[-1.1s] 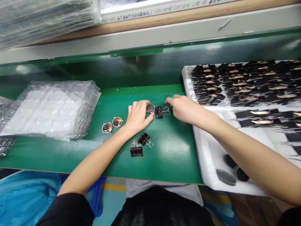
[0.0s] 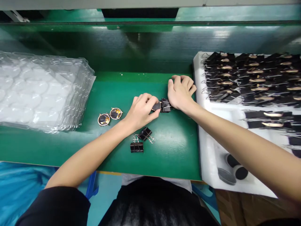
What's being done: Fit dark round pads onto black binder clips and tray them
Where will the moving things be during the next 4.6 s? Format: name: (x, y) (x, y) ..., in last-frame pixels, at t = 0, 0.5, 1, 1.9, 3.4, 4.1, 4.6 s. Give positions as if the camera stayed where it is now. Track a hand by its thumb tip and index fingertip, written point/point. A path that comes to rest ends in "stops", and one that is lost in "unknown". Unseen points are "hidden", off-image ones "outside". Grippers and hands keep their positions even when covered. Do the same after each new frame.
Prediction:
rose-gold watch case: (156, 107) (157, 108) (157, 108) (155, 107) (159, 105) (161, 103) (167, 107)
dark round pad: (156, 107) (157, 107) (157, 107) (155, 106) (159, 104) (161, 103) (167, 105)
black binder clip: (166, 105) (166, 105) (165, 107) (154, 99) (152, 106) (155, 104) (158, 109)
black binder clip: (145, 134) (145, 134) (145, 134) (169, 108) (164, 103) (165, 100) (175, 104)
left hand: (157, 109)/(157, 104) (161, 113)/(158, 106) (161, 113)/(160, 103) (155, 109)/(159, 100) (159, 113)/(152, 101) (163, 111)/(155, 100) (162, 110)/(160, 104)
right hand: (170, 78)/(170, 79) (171, 77)/(170, 80) (177, 71)/(172, 75) (179, 108)/(180, 116) (170, 82)/(172, 77) (172, 74)/(172, 76) (170, 113)/(169, 105)

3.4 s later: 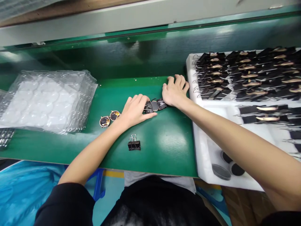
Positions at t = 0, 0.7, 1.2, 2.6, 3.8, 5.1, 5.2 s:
rose-gold watch case: (155, 106) (155, 105) (158, 108) (272, 127) hidden hidden hidden
rose-gold watch case: (115, 116) (115, 116) (115, 116) (115, 116) (114, 117) (140, 108) (140, 108)
dark round pad: (155, 105) (155, 104) (158, 105) (274, 125) hidden hidden hidden
dark round pad: hidden hidden hidden (212, 164) (204, 139) (142, 108) (142, 107)
black binder clip: (148, 107) (150, 105) (149, 109) (254, 127) hidden hidden hidden
black binder clip: (162, 104) (163, 102) (168, 105) (296, 129) hidden hidden hidden
black binder clip: (134, 145) (134, 145) (134, 145) (134, 145) (134, 145) (141, 143) (151, 127)
left hand: (155, 114)/(148, 103) (158, 112)/(151, 102) (152, 110)/(153, 105) (157, 109)/(157, 112) (111, 126)/(108, 112) (137, 114)/(143, 100) (139, 114)/(140, 97)
right hand: (164, 84)/(167, 80) (165, 78)/(166, 79) (161, 112)/(161, 105) (278, 130)/(271, 126) (217, 151)/(201, 144) (142, 140)/(142, 142) (152, 124)/(152, 126)

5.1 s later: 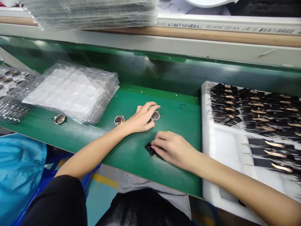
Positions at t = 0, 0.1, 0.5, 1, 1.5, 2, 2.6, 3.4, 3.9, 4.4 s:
rose-gold watch case: (155, 116) (155, 115) (157, 118) (160, 120) (162, 119) (163, 120) (158, 116) (152, 124) (175, 147) (300, 219)
dark round pad: (155, 116) (155, 115) (157, 117) (160, 120) (162, 119) (163, 119) (158, 115) (152, 123) (175, 146) (300, 219)
black binder clip: (150, 149) (163, 136) (168, 119) (171, 120) (171, 120) (171, 119) (164, 118) (157, 128) (179, 146) (298, 220)
left hand: (152, 120)/(161, 108) (154, 121)/(158, 106) (158, 122)/(160, 111) (160, 125)/(163, 112) (162, 125)/(165, 110) (165, 126)/(168, 110) (159, 115)/(159, 112) (159, 124)/(159, 118) (180, 147)/(190, 141) outside
right hand: (154, 145)/(152, 147) (166, 132)/(165, 134) (174, 98)/(171, 95) (174, 102)/(177, 96) (175, 102)/(177, 97) (176, 100)/(176, 98) (189, 94)/(182, 94) (172, 181)/(169, 169) (157, 167)/(164, 159) outside

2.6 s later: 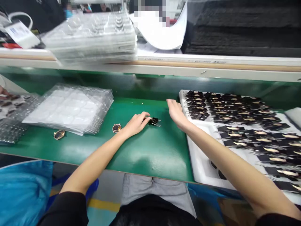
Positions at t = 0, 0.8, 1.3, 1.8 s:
rose-gold watch case: (150, 121) (145, 127) (167, 143) (240, 164)
dark round pad: (150, 119) (145, 127) (167, 142) (240, 164)
black binder clip: (155, 121) (150, 130) (170, 142) (241, 167)
left hand: (150, 119)/(150, 117) (151, 126)/(150, 122) (171, 143)/(177, 136) (227, 202)/(249, 184)
right hand: (169, 100)/(165, 101) (168, 171)/(164, 161) (154, 163)/(160, 157) outside/(233, 220)

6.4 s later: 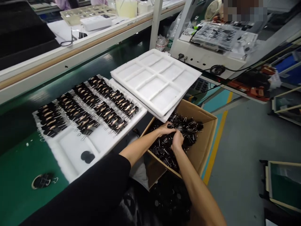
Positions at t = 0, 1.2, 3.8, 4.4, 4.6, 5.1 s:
handful of black binder clips: (172, 131) (128, 122) (34, 171) stops
left hand: (178, 130)/(173, 126) (96, 139)/(94, 119) (164, 136)/(159, 130) stops

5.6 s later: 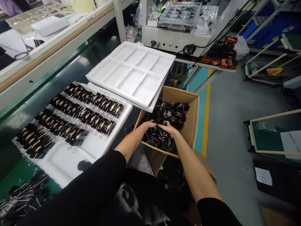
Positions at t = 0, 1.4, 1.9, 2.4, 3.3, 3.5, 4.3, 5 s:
handful of black binder clips: (158, 127) (173, 120) (174, 120) (107, 120) outside outside outside (25, 215)
right hand: (157, 126)/(163, 123) (177, 117)/(181, 114) (177, 114)/(182, 111) (119, 110)/(127, 96) outside outside outside outside/(2, 204)

